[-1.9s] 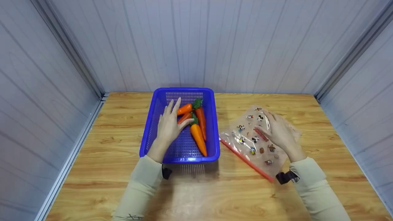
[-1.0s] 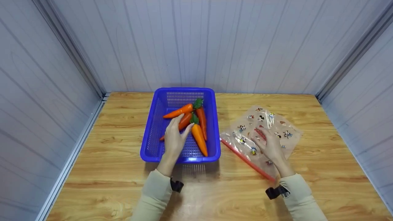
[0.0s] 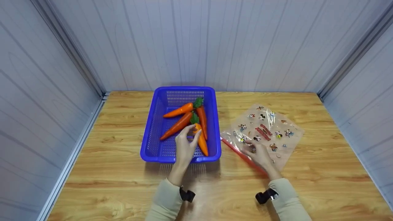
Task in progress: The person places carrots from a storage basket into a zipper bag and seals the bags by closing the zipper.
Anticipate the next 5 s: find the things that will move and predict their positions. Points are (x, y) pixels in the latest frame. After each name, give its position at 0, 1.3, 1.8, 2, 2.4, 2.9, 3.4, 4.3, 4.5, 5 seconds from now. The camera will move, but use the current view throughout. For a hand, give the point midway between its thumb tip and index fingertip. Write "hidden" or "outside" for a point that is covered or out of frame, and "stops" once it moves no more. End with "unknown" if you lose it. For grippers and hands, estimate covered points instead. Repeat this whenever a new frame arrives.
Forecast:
left hand: (197, 127) (222, 139) (230, 140) (232, 140) (238, 142) (240, 140) (235, 140) (223, 137) stops
right hand: (241, 145) (239, 148) (243, 144) (244, 142) (245, 140) (242, 139) (244, 138) (267, 135) (270, 133) (269, 130)

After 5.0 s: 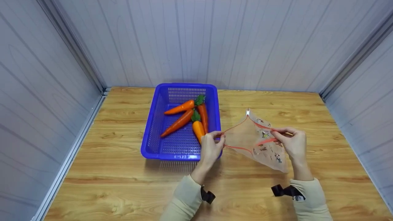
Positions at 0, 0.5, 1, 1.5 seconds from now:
left hand: (223, 133) (227, 133) (210, 122) (200, 107)
right hand: (271, 130) (263, 130) stops

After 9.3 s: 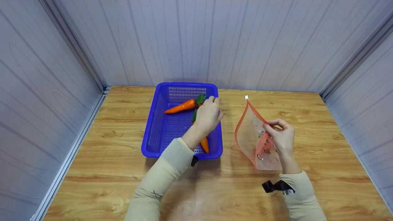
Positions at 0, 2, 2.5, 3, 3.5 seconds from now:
light orange carrot with green leaves: (203, 141) (203, 141) (201, 126) (200, 120) (200, 117)

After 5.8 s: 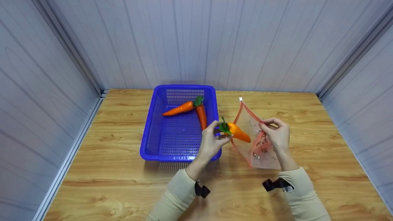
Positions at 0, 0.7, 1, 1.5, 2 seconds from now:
light orange carrot with green leaves: (238, 133) (254, 145) stops
left hand: (228, 130) (232, 133) (231, 130) (223, 122) (212, 108)
right hand: (258, 122) (260, 119) (263, 118) (267, 116) (268, 115)

